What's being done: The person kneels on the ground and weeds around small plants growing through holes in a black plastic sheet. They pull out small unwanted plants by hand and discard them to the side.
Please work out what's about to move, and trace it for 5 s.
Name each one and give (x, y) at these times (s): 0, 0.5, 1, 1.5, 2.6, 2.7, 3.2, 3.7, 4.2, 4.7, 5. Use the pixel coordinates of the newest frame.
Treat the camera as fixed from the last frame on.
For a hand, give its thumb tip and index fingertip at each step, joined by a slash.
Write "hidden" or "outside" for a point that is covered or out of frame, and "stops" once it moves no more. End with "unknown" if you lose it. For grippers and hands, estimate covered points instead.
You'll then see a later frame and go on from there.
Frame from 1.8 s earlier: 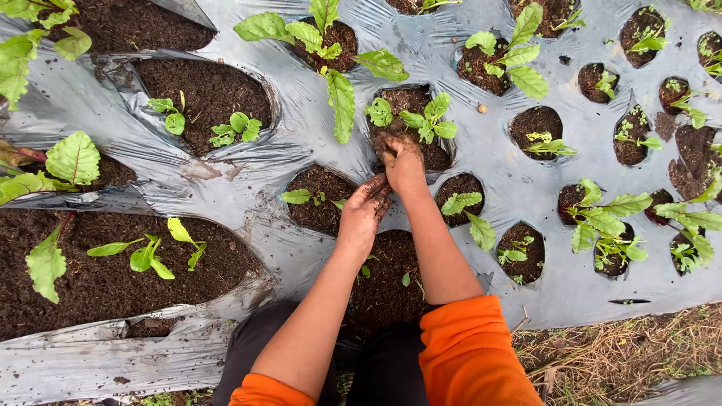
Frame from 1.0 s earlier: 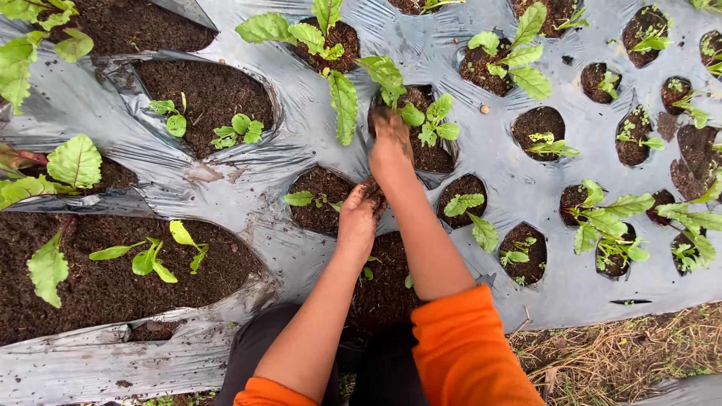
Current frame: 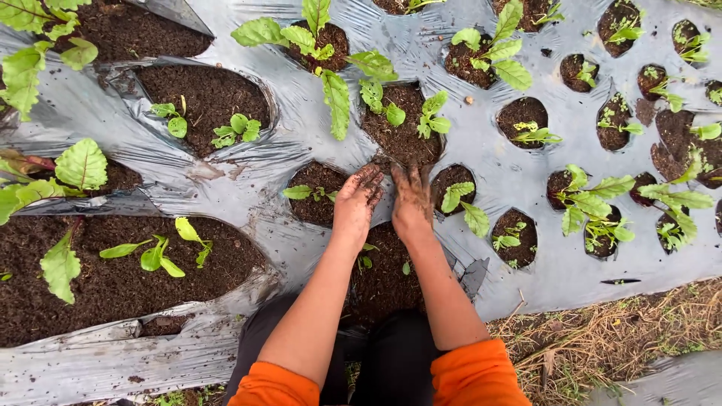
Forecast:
left hand: (371, 184)/(374, 167) (383, 185)/(384, 168) (386, 183)/(389, 168) (367, 179)/(367, 162) (315, 153)/(303, 140) (313, 153)/(307, 141) (319, 165)/(312, 148) (322, 163)/(316, 145) (322, 160)/(318, 139) (354, 164)/(353, 141) (445, 239)/(450, 230)
right hand: (388, 167)/(409, 159) (393, 196)/(393, 164) (384, 191)/(391, 166) (393, 157)/(394, 152) (342, 48)/(349, 45) (344, 47)/(352, 46) (342, 81)/(355, 78) (329, 67)/(347, 75) (405, 138)/(395, 114) (515, 267)/(528, 264) (500, 264)/(515, 262)

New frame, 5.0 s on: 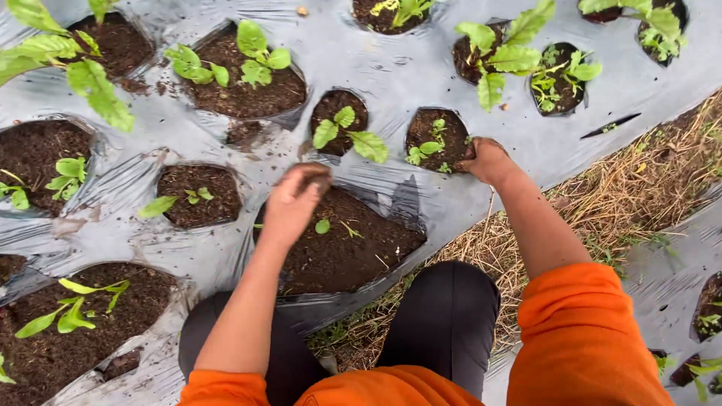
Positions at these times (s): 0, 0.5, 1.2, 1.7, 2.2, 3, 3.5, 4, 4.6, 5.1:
small clump of weeds with soil: (444, 168) (444, 168) hidden hidden hidden (427, 166) (420, 151) (413, 136) (411, 131) (408, 126)
left hand: (324, 188)/(323, 177) (441, 175)/(430, 165) (428, 156)/(427, 162) (422, 146)/(412, 147) (432, 146)/(422, 160) (428, 145)/(419, 151) (418, 164)/(414, 159) (406, 146)/(402, 128) (429, 153)/(428, 155) (405, 128)/(387, 110)
right hand: (455, 169)/(471, 159) (445, 153)/(454, 148) (461, 158)/(470, 151) (466, 164)/(470, 159) (464, 158)/(467, 151) (462, 130)/(458, 123) (459, 140)/(449, 136) (450, 157)/(439, 147) (460, 118)/(455, 109) (423, 102)/(421, 92)

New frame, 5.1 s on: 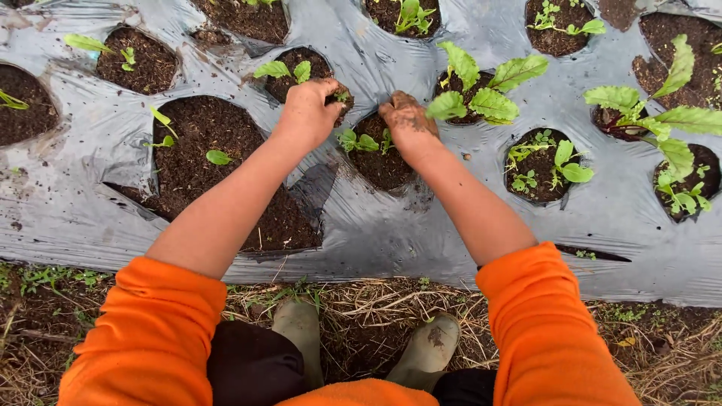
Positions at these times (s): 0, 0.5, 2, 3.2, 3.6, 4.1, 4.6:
left hand: (341, 104)/(335, 81) (341, 97)/(330, 73) (109, 386)/(92, 384) (330, 149)/(332, 143) (349, 120)/(368, 99) (364, 117)/(364, 102) (341, 123)/(348, 112)
right hand: (382, 104)/(392, 102) (382, 105)/(382, 94) (43, 349)/(3, 348) (393, 162)/(398, 125) (393, 136)/(396, 113) (396, 126)/(391, 103) (389, 126)/(370, 95)

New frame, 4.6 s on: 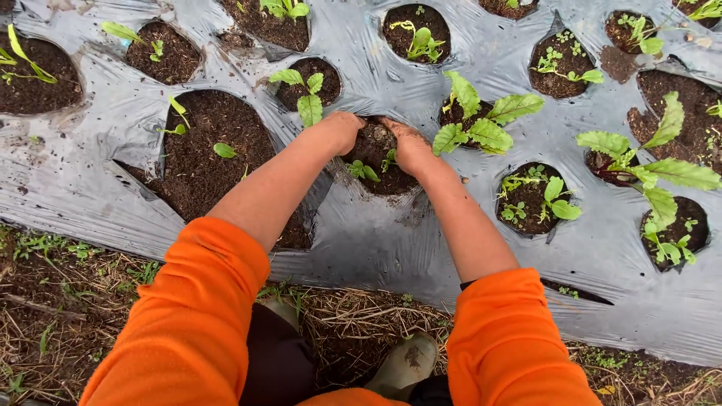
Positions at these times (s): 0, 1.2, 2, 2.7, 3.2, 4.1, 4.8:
left hand: (347, 135)/(355, 126) (353, 147)/(351, 137) (359, 144)/(358, 126) (343, 167)/(331, 151) (363, 194)/(357, 195) (455, 231)/(473, 221) (452, 230)/(472, 219)
right hand: (392, 144)/(378, 112) (400, 197)/(412, 197) (363, 183)/(355, 161) (401, 181)/(413, 150) (404, 199)/(410, 174) (519, 220)/(526, 216) (555, 190)/(555, 181)

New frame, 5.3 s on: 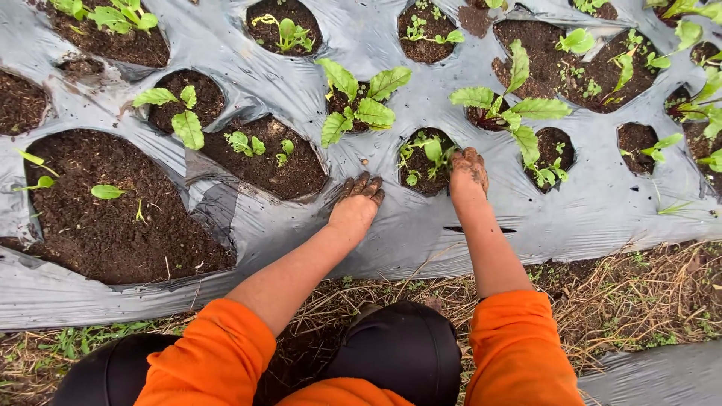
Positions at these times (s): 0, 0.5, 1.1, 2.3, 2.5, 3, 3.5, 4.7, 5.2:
tiny green weed sprig: (421, 138) (421, 138) (423, 138) (578, 209) stops
right hand: (452, 170)/(458, 162) (458, 138)/(458, 133) (431, 144)/(433, 134) (422, 151)/(425, 154) (438, 154)/(439, 145) (497, 235)/(500, 232) (502, 250)/(507, 246) (445, 195)/(450, 184) (462, 164)/(478, 150)

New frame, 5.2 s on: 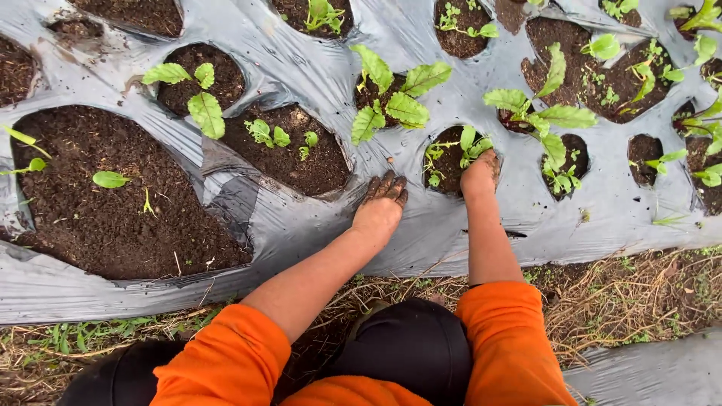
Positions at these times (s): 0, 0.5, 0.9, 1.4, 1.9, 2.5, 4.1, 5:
left hand: (393, 208)/(405, 190) (385, 209)/(404, 189) (386, 208)/(402, 191) (396, 210)/(409, 197) (388, 210)/(405, 195) (367, 168)/(370, 170) (333, 115)/(340, 109) (109, 365)/(106, 337)
right hand: (476, 163)/(493, 150) (463, 137)/(453, 126) (473, 156)/(471, 141) (456, 201)/(454, 195) (449, 182)/(451, 176) (424, 122)/(423, 114) (374, 122)/(377, 113) (476, 169)/(451, 173)

